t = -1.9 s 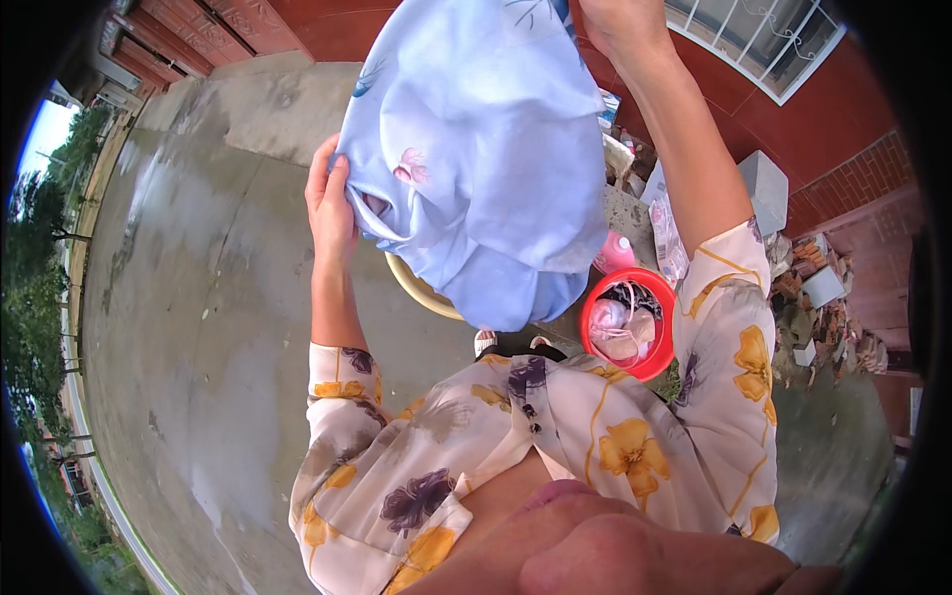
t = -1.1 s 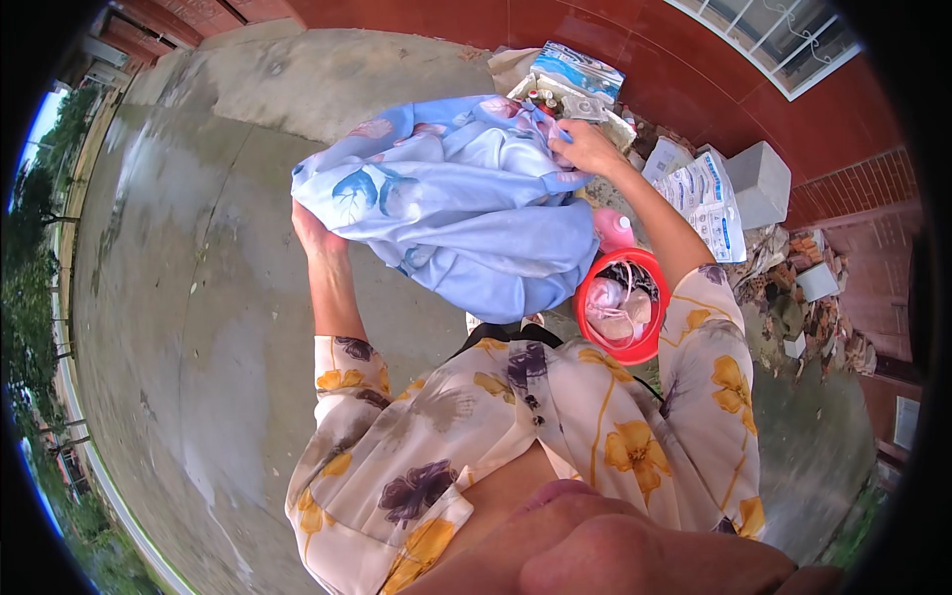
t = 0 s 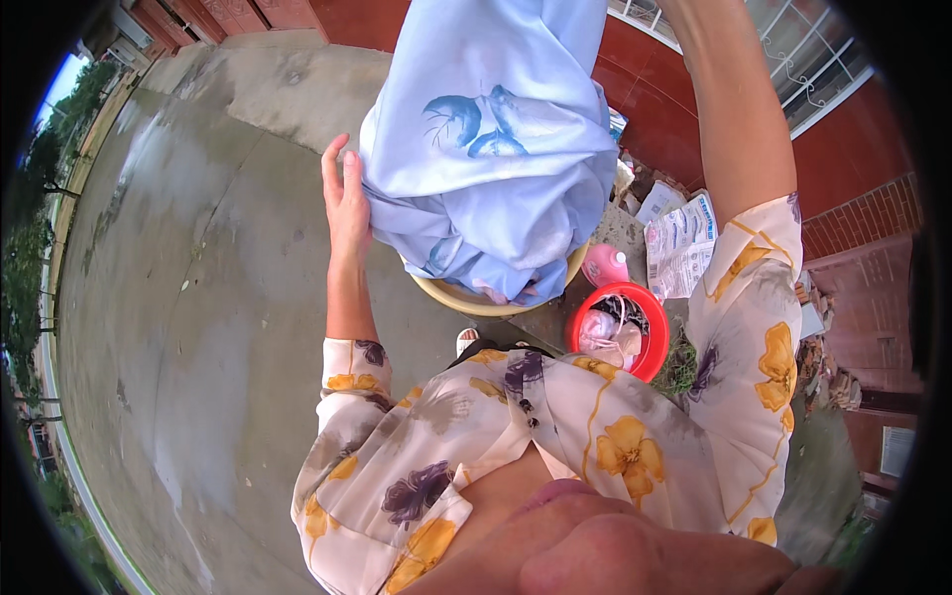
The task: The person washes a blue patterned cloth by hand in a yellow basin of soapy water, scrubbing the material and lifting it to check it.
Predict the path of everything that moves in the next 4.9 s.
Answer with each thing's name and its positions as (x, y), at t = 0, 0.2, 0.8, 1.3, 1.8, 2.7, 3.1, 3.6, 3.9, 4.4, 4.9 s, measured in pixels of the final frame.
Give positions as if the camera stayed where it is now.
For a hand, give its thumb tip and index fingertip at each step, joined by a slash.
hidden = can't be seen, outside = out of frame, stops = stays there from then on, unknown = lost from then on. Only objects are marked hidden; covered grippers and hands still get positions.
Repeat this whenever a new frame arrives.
light blue floral cloth: (488, 156) (479, 162) (464, 221) (466, 230) (489, 186) (469, 218) (499, 165) (497, 208) (487, 233) stops
left hand: (352, 157)/(353, 139) (384, 155)/(387, 109) (356, 180)/(386, 164) (344, 180)/(372, 165) (342, 169)/(380, 151) (351, 116)/(380, 110) (437, 195)/(460, 159) (409, 169)/(433, 161) (435, 204)/(448, 196) (456, 193)/(475, 193) (449, 191)/(468, 193)

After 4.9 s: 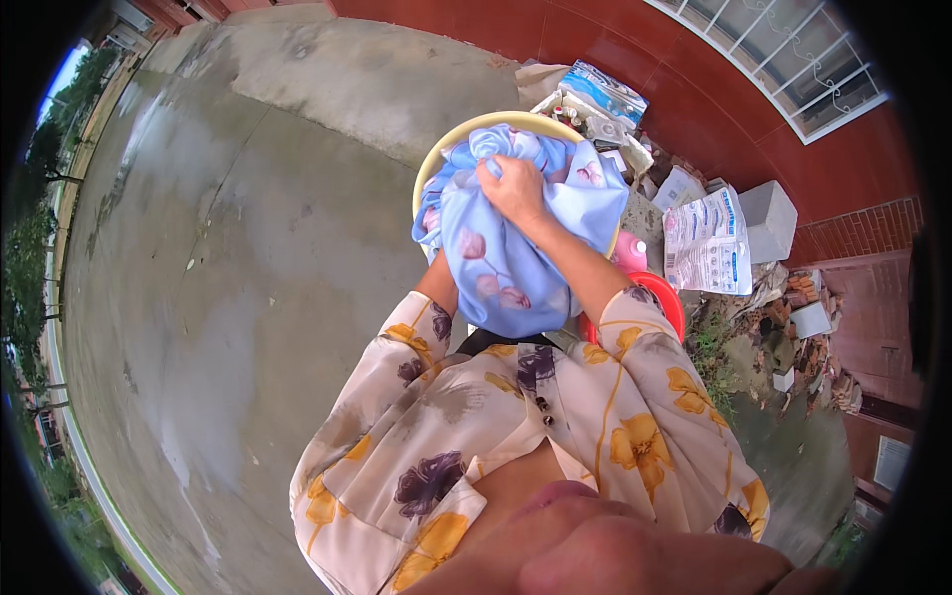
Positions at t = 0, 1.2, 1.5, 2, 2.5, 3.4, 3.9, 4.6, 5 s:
light blue floral cloth: (513, 223) (513, 224) (529, 216) (519, 219) (531, 212) (530, 214) (530, 215) (529, 205) (541, 215)
left hand: (473, 171)/(493, 174) (464, 166)/(476, 180) (467, 168)/(479, 184) (420, 184)/(423, 180) (478, 173)/(496, 161) (482, 176)/(500, 172) (461, 165)/(488, 157) (480, 179)/(497, 174) (486, 188)/(500, 182)
right hand: (487, 172)/(499, 172) (458, 184)/(466, 200) (471, 168)/(481, 183) (522, 148)/(544, 120) (474, 180)/(493, 193) (489, 183)/(503, 197) (495, 165)/(504, 148) (491, 159)/(502, 178) (480, 182)/(492, 198)

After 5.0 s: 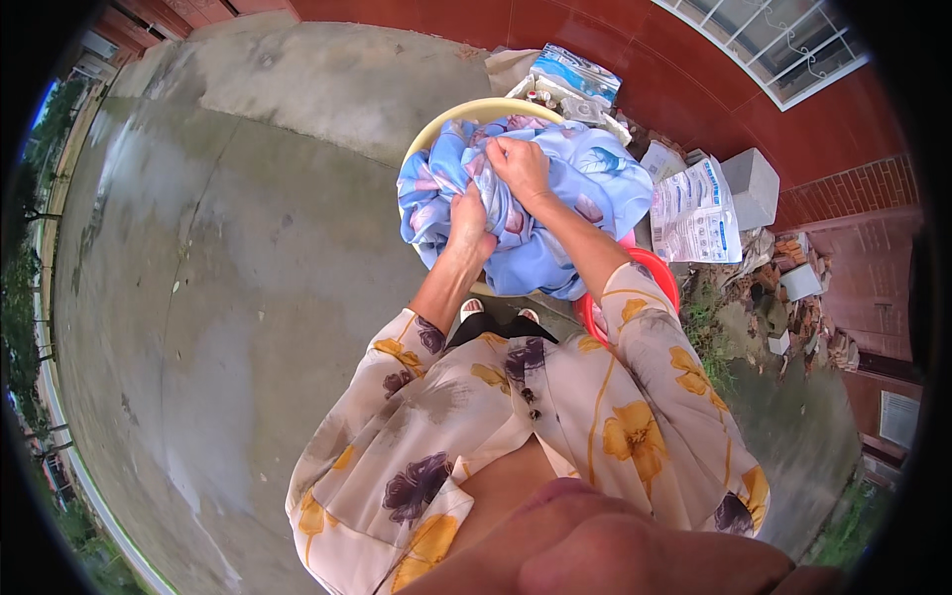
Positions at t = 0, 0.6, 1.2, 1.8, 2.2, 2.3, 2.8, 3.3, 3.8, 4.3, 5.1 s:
light blue floral cloth: (521, 201) (511, 202) (505, 203) (508, 201) (509, 204) (514, 204) (512, 197) (515, 199) (502, 205) (506, 207) (513, 202)
left hand: (461, 180)/(474, 172) (450, 177)/(472, 167) (428, 200)/(443, 204) (455, 184)/(469, 170) (460, 179)/(474, 165) (453, 167)/(478, 155) (438, 165)/(465, 163) (456, 180)/(470, 175) (435, 189)/(430, 175) (470, 261)/(461, 229) (468, 175)/(483, 173)
right hand: (455, 175)/(470, 190) (499, 136)/(509, 152) (484, 170)/(488, 166) (443, 199)/(440, 191) (481, 162)/(476, 152) (512, 128)/(516, 116) (452, 226)/(462, 219) (451, 173)/(464, 187) (520, 132)/(525, 105) (531, 170)/(522, 155) (469, 175)/(484, 189)

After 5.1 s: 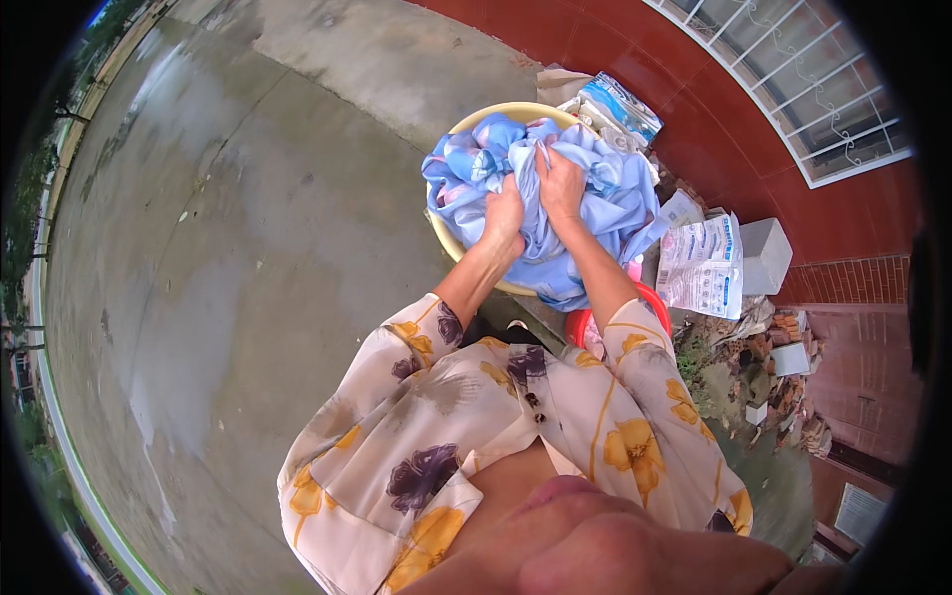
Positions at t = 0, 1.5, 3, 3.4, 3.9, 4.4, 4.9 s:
light blue floral cloth: (543, 205) (549, 199) (566, 208) (568, 206) (560, 207) (539, 215) (529, 215)
left hand: (508, 169)/(521, 172) (522, 172)/(538, 178) (511, 154)/(527, 149) (493, 152)/(509, 146) (564, 178)/(544, 125) (517, 203)/(514, 174) (537, 198)/(532, 190)
right hand: (510, 168)/(520, 185) (520, 155)/(531, 176) (508, 155)/(516, 161) (479, 164)/(491, 182) (620, 190)/(643, 178) (527, 193)/(534, 197) (513, 192)/(523, 191)

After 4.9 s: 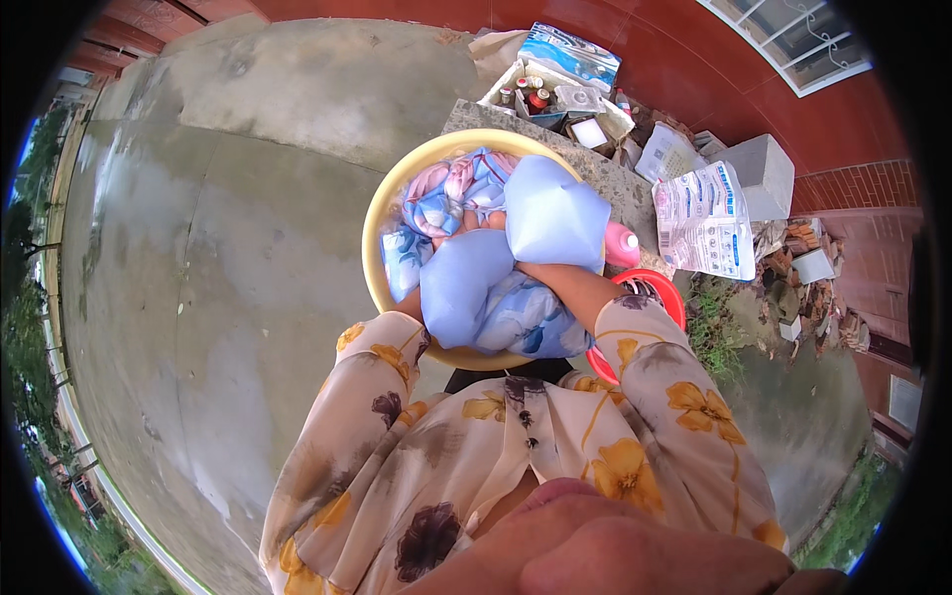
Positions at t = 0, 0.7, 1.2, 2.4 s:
light blue floral cloth: (495, 250) (503, 254) (508, 260) (507, 279)
left hand: (497, 233)/(489, 224) (404, 213)/(416, 226) (448, 212)/(420, 204) (486, 240)/(469, 225)
right hand: (472, 226)/(484, 217) (478, 177)/(493, 150) (485, 184)/(503, 177) (460, 217)/(468, 175)

